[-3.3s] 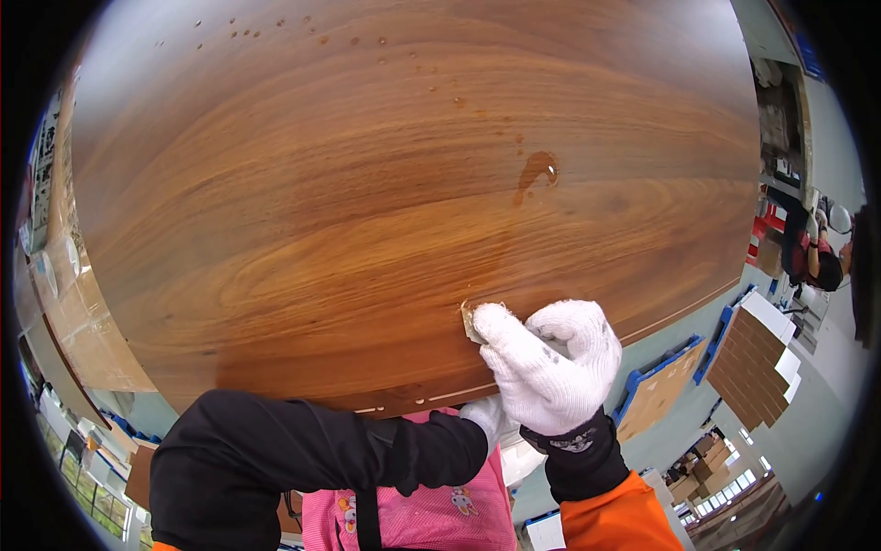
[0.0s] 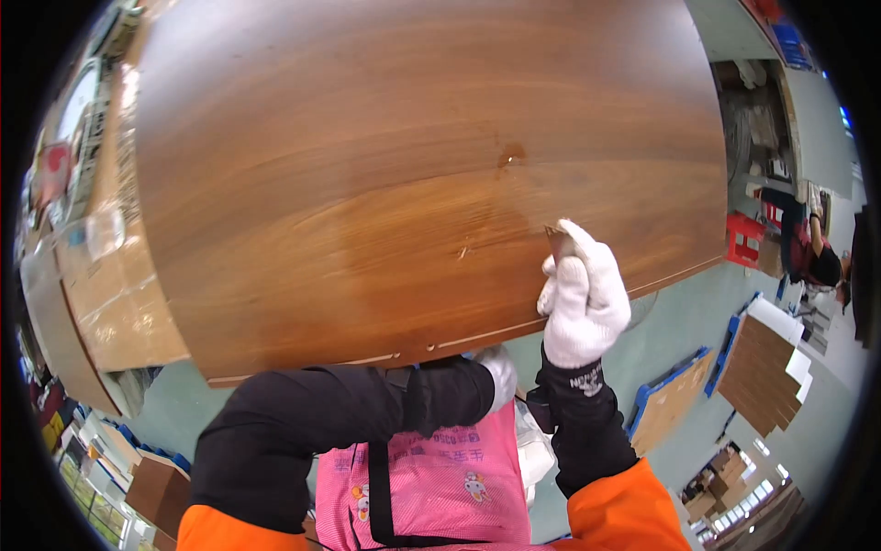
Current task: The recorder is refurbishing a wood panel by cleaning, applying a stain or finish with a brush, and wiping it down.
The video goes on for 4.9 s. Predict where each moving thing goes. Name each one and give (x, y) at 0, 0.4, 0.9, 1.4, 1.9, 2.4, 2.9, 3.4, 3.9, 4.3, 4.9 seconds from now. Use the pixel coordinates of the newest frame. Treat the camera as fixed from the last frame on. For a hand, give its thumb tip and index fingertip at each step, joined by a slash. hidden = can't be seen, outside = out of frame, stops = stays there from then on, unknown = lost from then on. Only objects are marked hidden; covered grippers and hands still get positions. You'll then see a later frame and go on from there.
small metal scraper blade: (557, 244) (574, 212) (664, 222) hidden hidden hidden (672, 199) (665, 197) (654, 192) stops
crumpled off-white wiping rag: hidden outside outside outside hidden (260, 28) (525, 111) (482, 259) (462, 247) (453, 254) (451, 116)
left hand: (476, 401)/(479, 393) (272, 394)/(279, 393) (174, 327)/(197, 280) (247, 324)/(284, 320) (171, 273)/(199, 241) (295, 33)/(253, 11) (513, 164)/(530, 110) (467, 305)/(493, 279) (464, 252)/(468, 230) (464, 256)/(459, 241) (461, 129)/(440, 120)
right hand: (556, 263)/(561, 230) (574, 225)/(575, 199) (657, 216)/(654, 218) outside outside (673, 195)/(673, 184) (664, 190)/(668, 184) (657, 189)/(664, 184) (648, 189)/(656, 183) stops

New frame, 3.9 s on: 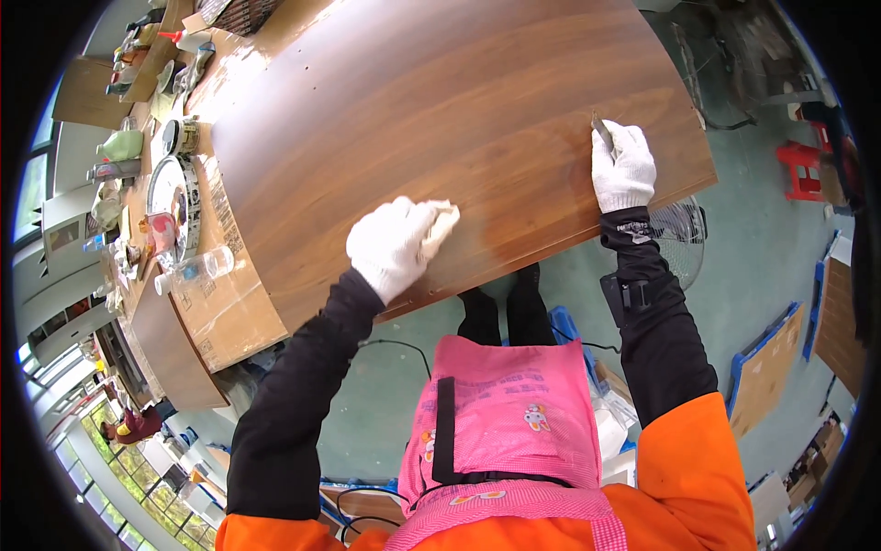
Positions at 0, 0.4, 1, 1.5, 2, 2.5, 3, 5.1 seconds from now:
small metal scraper blade: (602, 132) (597, 133) (592, 131) (597, 134) (616, 133) (615, 138) (652, 153) (578, 187)
crumpled off-white wiping rag: (438, 225) (431, 231) (401, 144) (323, 289) (304, 263) (282, 211) (239, 115) outside
left hand: (441, 228)/(438, 212) (438, 230)/(432, 221) (411, 150)/(396, 150) (339, 284)/(331, 283) (314, 251)/(307, 264) (288, 212)/(276, 210) (241, 106)/(233, 116) outside
right hand: (595, 132)/(601, 124) (590, 132)/(597, 124) (585, 132)/(592, 122) (590, 131)/(594, 121) (607, 129)/(612, 120) (606, 137)/(609, 126) (647, 150)/(651, 144) (570, 188)/(575, 155)

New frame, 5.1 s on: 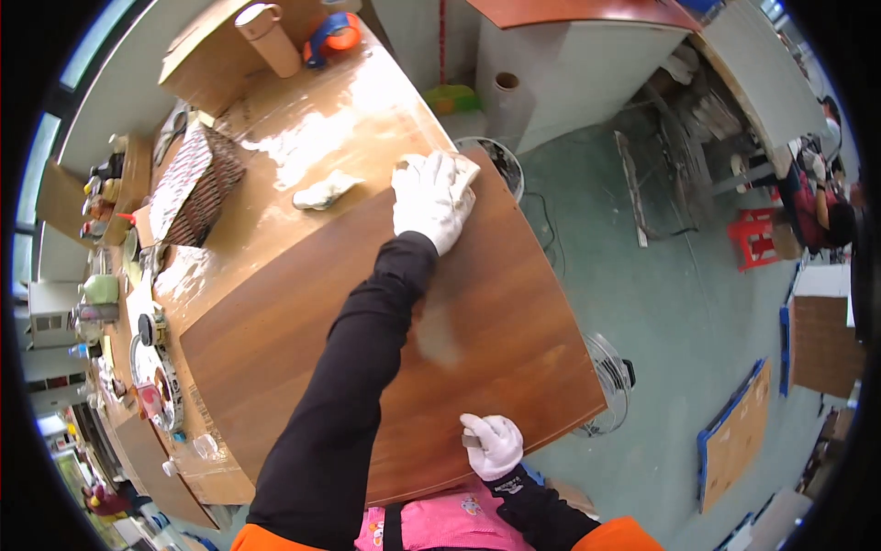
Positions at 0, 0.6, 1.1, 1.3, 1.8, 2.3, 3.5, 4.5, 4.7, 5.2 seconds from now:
small metal scraper blade: (471, 439) (501, 475) (525, 501) (512, 521) hidden hidden (361, 512) (194, 408) (184, 406) (156, 430)
crumpled off-white wiping rag: (443, 174) (557, 403) (375, 349) (537, 392) (453, 448) (272, 496) (215, 465) (210, 474) stops
left hand: (469, 198)/(465, 168) (550, 433)/(573, 421) (395, 338)/(375, 316) (550, 411)/(568, 386) (481, 466)/(491, 448) (295, 490)/(283, 476) (220, 451)/(210, 448) (180, 442)/(180, 443) (186, 423)/(194, 428) (172, 437)/(181, 440)
right hand: (467, 434)/(468, 418) (455, 488)/(454, 482) (503, 493)/(507, 483) (495, 509)/(494, 499) (576, 442)/(567, 437) (451, 482)/(446, 478) (384, 499)/(382, 498) (218, 398)/(214, 383) (208, 399)/(202, 383) (172, 426)/(179, 414)

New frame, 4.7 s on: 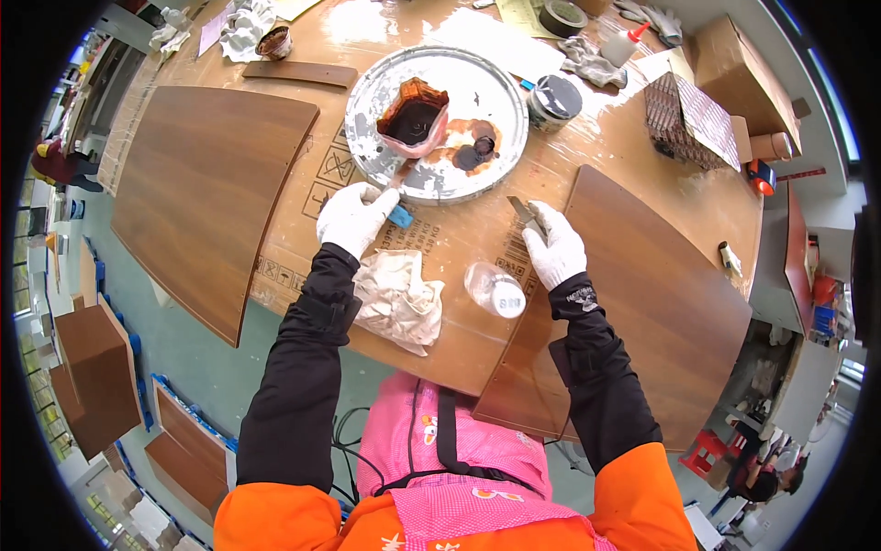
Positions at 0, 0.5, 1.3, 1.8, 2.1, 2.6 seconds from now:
small metal scraper blade: (526, 216) (480, 201) stops
stain-coated flat applicator: (402, 175) (457, 182) (414, 115) (425, 115) (432, 115) (601, 297)
left hand: (395, 196)/(379, 205) (438, 217)/(446, 236) (393, 298)/(389, 292) (395, 306)/(390, 299) (393, 304)/(388, 297) (393, 338)/(392, 337)
right hand: (526, 231)/(532, 207) (469, 210)/(461, 198) (433, 119)/(429, 114) (421, 129)/(421, 127) (449, 117)/(452, 116) (611, 309)/(596, 302)

